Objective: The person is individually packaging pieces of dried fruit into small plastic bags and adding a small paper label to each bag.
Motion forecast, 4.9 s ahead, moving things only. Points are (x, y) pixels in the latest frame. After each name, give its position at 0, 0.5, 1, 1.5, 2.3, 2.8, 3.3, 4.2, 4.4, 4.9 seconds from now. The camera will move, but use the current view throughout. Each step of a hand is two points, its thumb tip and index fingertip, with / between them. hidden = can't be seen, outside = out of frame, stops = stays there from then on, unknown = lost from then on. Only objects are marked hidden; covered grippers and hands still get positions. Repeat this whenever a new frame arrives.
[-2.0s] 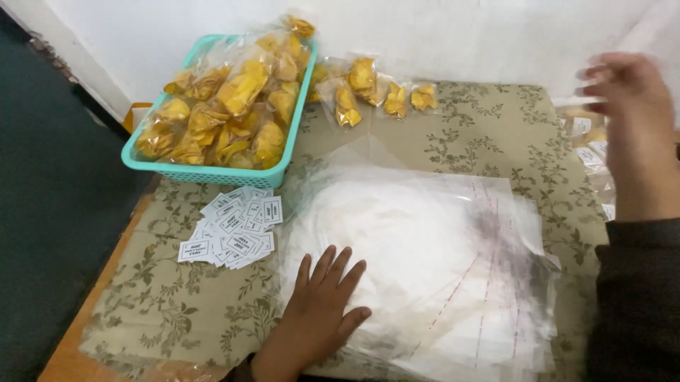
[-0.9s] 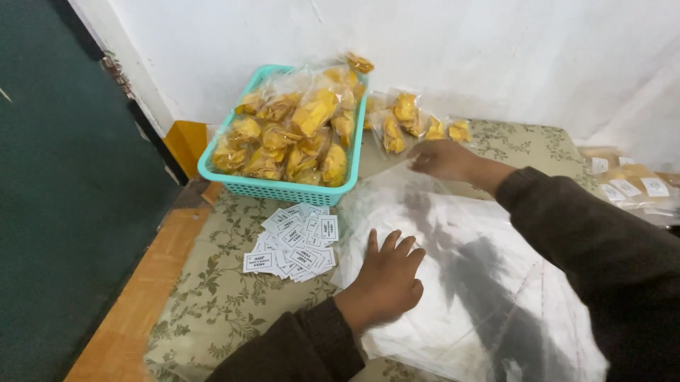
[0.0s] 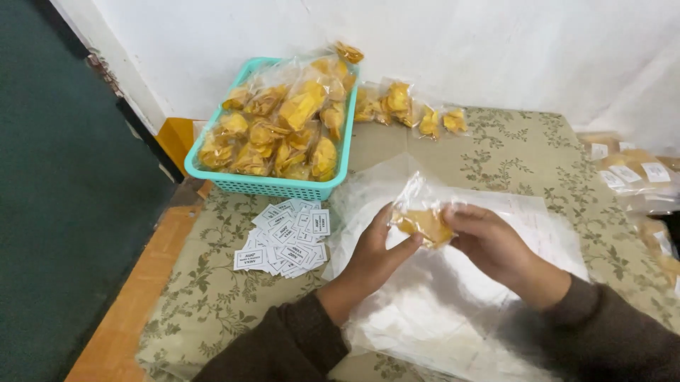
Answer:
small clear bag of dried fruit: (423, 223) (419, 259) (386, 247) (389, 244) (396, 247) (372, 234) (377, 243) (426, 276) (431, 278) (405, 260)
left hand: (421, 242)/(399, 211) (432, 242)/(425, 235) (396, 247)/(392, 214) (375, 251)/(384, 221) (401, 256)/(394, 224) (403, 236)/(384, 214) (410, 243)/(393, 220) (429, 278)/(424, 253) (432, 275)/(427, 251) (409, 273)/(404, 241)
right hand: (448, 211)/(432, 214) (445, 240)/(423, 245) (490, 208)/(481, 215) (492, 207)/(487, 212) (534, 207)/(485, 224) (517, 232)/(515, 194) (527, 282)/(503, 233) (442, 272)/(451, 238) (436, 277)/(448, 240) (431, 251)/(431, 221)

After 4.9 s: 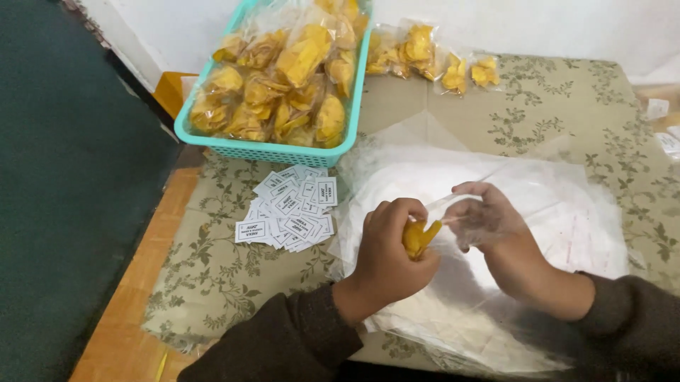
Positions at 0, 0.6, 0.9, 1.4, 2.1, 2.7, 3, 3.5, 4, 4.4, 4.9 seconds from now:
small clear bag of dried fruit: (421, 236) (430, 273) (427, 257) (423, 229) (417, 217) (414, 222) (408, 216) (407, 218) (404, 220) (425, 234) (419, 217)
small white printed paper label: (326, 191) (326, 189) (336, 180) (442, 146) (575, 125) (494, 166) (530, 132) (496, 165) (446, 194) (464, 195) (452, 191)
left hand: (425, 253)/(421, 219) (451, 295)/(425, 248) (442, 285)/(419, 230) (398, 207)/(398, 196) (394, 192)/(406, 199) (393, 191)/(394, 200) (386, 188)/(385, 199) (381, 186)/(383, 188) (383, 185)/(390, 196) (419, 220)/(407, 190) (419, 221)/(409, 186)
right hand: (451, 228)/(453, 194) (320, 204)/(325, 178) (330, 194)/(340, 181) (455, 148)/(457, 148) (607, 114)/(595, 112) (518, 155)/(505, 151) (554, 123)/(542, 128) (529, 141)/(502, 153) (470, 195)/(459, 199) (482, 192)/(468, 191) (459, 174)/(455, 196)

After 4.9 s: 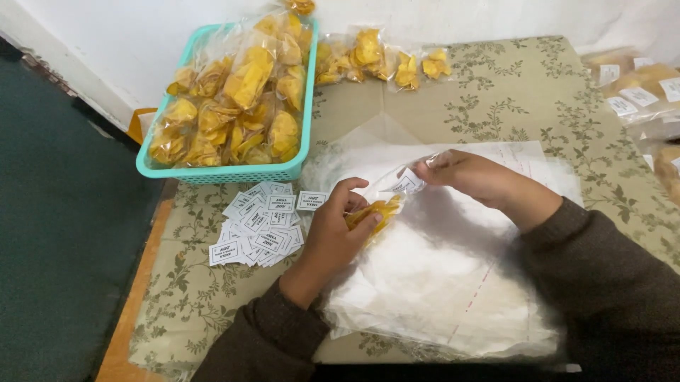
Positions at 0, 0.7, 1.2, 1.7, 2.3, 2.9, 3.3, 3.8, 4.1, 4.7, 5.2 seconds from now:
small clear bag of dried fruit: (377, 213) (377, 215) (374, 218) (368, 220) (374, 227) (378, 219) (362, 213) (363, 209) (363, 213) (375, 219) (385, 220)
small white printed paper label: (405, 184) (403, 184) (394, 193) (388, 199) (393, 215) (380, 215) (372, 201) (373, 206) (374, 209) (375, 215) (382, 216)
left hand: (377, 217)/(364, 185) (383, 224)/(372, 195) (385, 224)/(375, 198) (383, 220)/(374, 199) (386, 220)/(379, 205) (380, 213)/(371, 207) (371, 208)/(351, 214) (385, 227)/(355, 230) (374, 232)/(357, 233) (357, 212)/(362, 211) (318, 205)/(320, 201)
right hand: (406, 166)/(411, 188) (406, 182)/(402, 180) (397, 199)/(394, 196) (392, 197)/(397, 187) (393, 199)/(395, 196) (407, 186)/(411, 180) (429, 177)/(448, 167) (384, 238)/(389, 235) (383, 237)/(384, 237) (397, 198)/(405, 172) (402, 189)/(398, 189)

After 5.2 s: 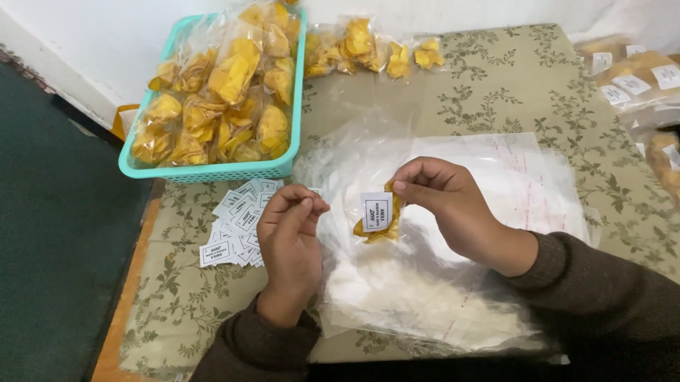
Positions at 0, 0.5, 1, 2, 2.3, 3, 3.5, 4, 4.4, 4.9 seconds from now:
small clear bag of dried fruit: (379, 215) (375, 233) (375, 229) (383, 217) (360, 187) (551, 143) (571, 138) (497, 268) (441, 311) (477, 335)
small white printed paper label: (376, 211) (369, 229) (374, 233) (388, 204) (359, 177) (551, 129) (585, 111) (502, 285) (439, 331) (436, 310)
large clear plastic bag: hidden hidden hidden (443, 239) (443, 239) (443, 239) (450, 232) (309, 130) (459, 194) (453, 205)
left hand: (310, 201)/(312, 197) (321, 204)/(352, 207) (351, 205)/(371, 211) (382, 227)/(373, 199) (363, 207)/(345, 181) (403, 267)/(404, 231) (379, 211)/(380, 211) (310, 191)/(310, 187) (397, 212)/(396, 213) (417, 212)/(411, 221)
right hand: (395, 184)/(392, 183) (390, 196)/(387, 197) (401, 178)/(400, 181) (391, 177)/(383, 166) (371, 205)/(368, 193) (578, 153)/(562, 138) (577, 152)/(563, 136) (504, 242)/(492, 252) (456, 280)/(442, 272) (488, 314)/(475, 302)

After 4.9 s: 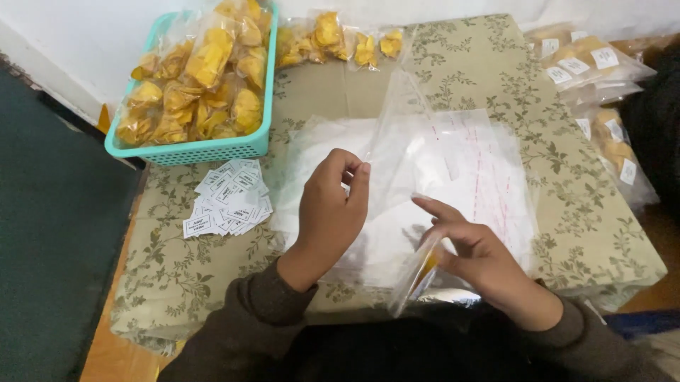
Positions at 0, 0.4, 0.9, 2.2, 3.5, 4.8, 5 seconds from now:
small clear bag of dried fruit: (421, 271) (395, 244) (424, 227) (468, 103) (447, 164) (400, 159) (397, 155)
small white printed paper label: (388, 255) (391, 249) (423, 226) (467, 90) (429, 164) (382, 167) (377, 161)
large clear plastic bag: (395, 159) (421, 177) (337, 79) (422, 211) (423, 214) (421, 190) (427, 194)
left hand: (365, 167)/(362, 176) (380, 169)/(376, 181) (290, 49)/(286, 66) (402, 196)/(408, 204) (398, 198)/(408, 181) (435, 230)/(447, 215) (437, 227)/(452, 212)
right hand: (429, 252)/(419, 243) (409, 236)/(404, 228) (441, 228)/(433, 226) (490, 103)/(479, 97) (459, 142)/(447, 146) (434, 145)/(422, 134) (430, 155)/(412, 154)

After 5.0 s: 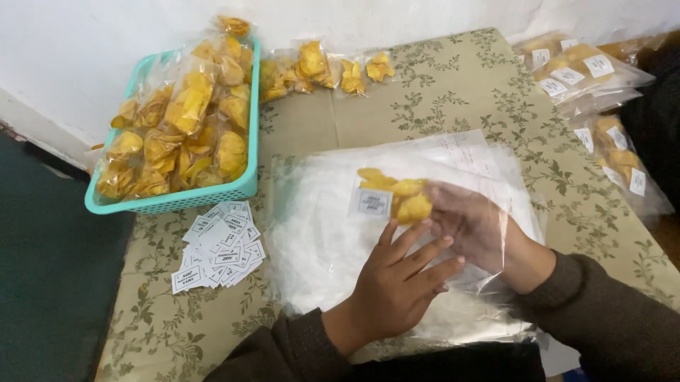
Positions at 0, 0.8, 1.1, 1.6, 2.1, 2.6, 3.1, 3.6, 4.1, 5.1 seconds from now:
small clear bag of dried fruit: (394, 196) (381, 238) (386, 236) (397, 235) (383, 195) (370, 198) (362, 209) (379, 194) (367, 203) (340, 243)
small white printed paper label: (373, 204) (367, 252) (373, 252) (381, 251) (369, 198) (363, 205) (366, 202) (369, 198) (356, 212) (326, 242)
large clear plastic bag: (430, 239) (472, 271) (487, 272) (498, 262) (479, 257) (473, 253) (480, 258) (495, 211) (469, 218) (427, 241)
left hand: (445, 278)/(460, 262) (485, 350)/(514, 326) (435, 310)/(438, 247) (372, 225)/(331, 179) (367, 212)/(364, 209) (355, 217)/(347, 236) (379, 233)/(376, 187) (377, 233)/(357, 193) (401, 255)/(375, 189) (324, 200)/(302, 175)
right hand: (430, 195)/(411, 194) (402, 218)/(392, 222) (407, 220)/(395, 226) (417, 209)/(407, 206) (416, 206)/(407, 185) (420, 207)/(406, 185) (414, 228)/(387, 213) (484, 136)/(452, 148) (539, 160)/(433, 165) (508, 188)/(479, 192)

